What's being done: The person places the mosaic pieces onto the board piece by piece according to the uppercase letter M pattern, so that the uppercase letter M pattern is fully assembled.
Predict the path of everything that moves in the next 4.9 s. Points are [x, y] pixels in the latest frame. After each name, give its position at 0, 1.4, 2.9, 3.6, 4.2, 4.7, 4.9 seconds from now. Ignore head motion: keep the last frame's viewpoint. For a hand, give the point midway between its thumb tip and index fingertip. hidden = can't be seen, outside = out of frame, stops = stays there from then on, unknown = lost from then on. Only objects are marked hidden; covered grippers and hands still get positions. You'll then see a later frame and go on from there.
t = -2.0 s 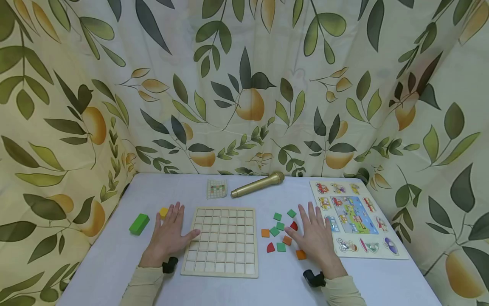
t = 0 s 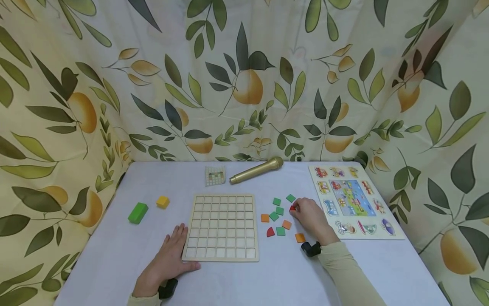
red quarter-circle mosaic tile: [293, 208] [243, 207] [205, 214] stops
right hand: [300, 211] [249, 208] [213, 215] [217, 209] [271, 196] [285, 201] [285, 202]

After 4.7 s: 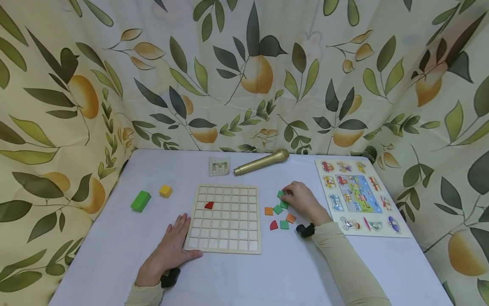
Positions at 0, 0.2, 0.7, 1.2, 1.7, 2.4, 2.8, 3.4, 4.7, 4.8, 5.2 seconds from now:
green square mosaic tile: [280, 195] [280, 195] [279, 193] [264, 191] [242, 196] [219, 204] stops
right hand: [290, 194] [290, 195] [289, 194] [273, 193] [251, 197] [228, 205] [226, 206] [264, 191] [281, 208] [279, 211] [275, 211]

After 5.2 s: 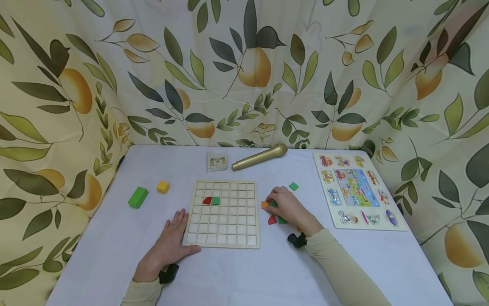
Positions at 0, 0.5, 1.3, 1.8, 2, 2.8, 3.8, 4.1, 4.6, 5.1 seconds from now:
orange square mosaic tile: [264, 205] [252, 197] [227, 200] stops
green square mosaic tile: [274, 203] [274, 203] [274, 203] [274, 203] [274, 203] hidden [275, 203] [274, 204] [270, 195] [250, 196]
right hand: [274, 206] [261, 197] [236, 200] [235, 201] [234, 201] [259, 192] [284, 204] [283, 205] [278, 197] [258, 197]

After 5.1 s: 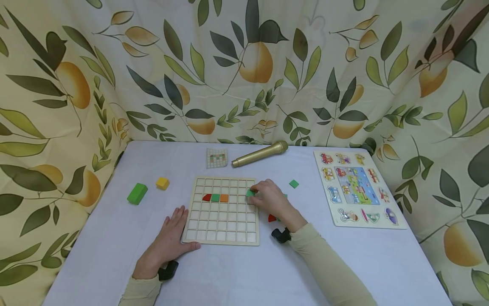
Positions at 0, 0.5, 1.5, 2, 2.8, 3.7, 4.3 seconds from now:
green square mosaic tile: [250, 193] [236, 197] stops
red quarter-circle mosaic tile: [271, 218] [271, 218] [271, 218] [271, 218] [271, 216] [249, 197] [242, 197]
right hand: [258, 194] [244, 198] [244, 196] [273, 200] [280, 218] [257, 198] [251, 201]

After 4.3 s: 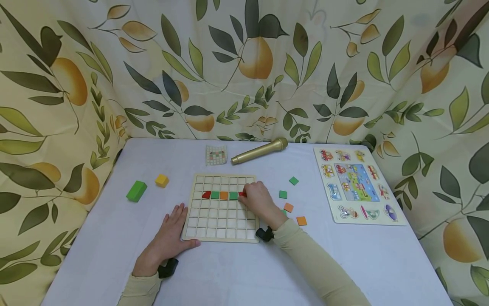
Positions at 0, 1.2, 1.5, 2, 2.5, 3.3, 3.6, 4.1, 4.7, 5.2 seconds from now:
green square mosaic tile: [283, 195] [283, 195] [283, 195] [283, 194] [269, 194] [239, 201] [226, 203] [206, 203] stops
right hand: [251, 198] [284, 193] [291, 194] [292, 195] [278, 195] [248, 203] [235, 204] [216, 203] [214, 203] [229, 199]

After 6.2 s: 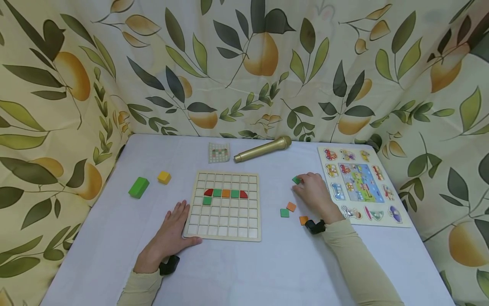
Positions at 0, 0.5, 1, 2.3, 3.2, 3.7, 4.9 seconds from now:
green square mosaic tile: [296, 180] [296, 179] [294, 180] [225, 201] stops
green square mosaic tile: [284, 212] [284, 212] [284, 212] [284, 212] [284, 212] [284, 211] [251, 203]
right hand: [303, 183] [306, 182] [304, 181] [235, 202] [274, 198] [290, 212] [259, 204]

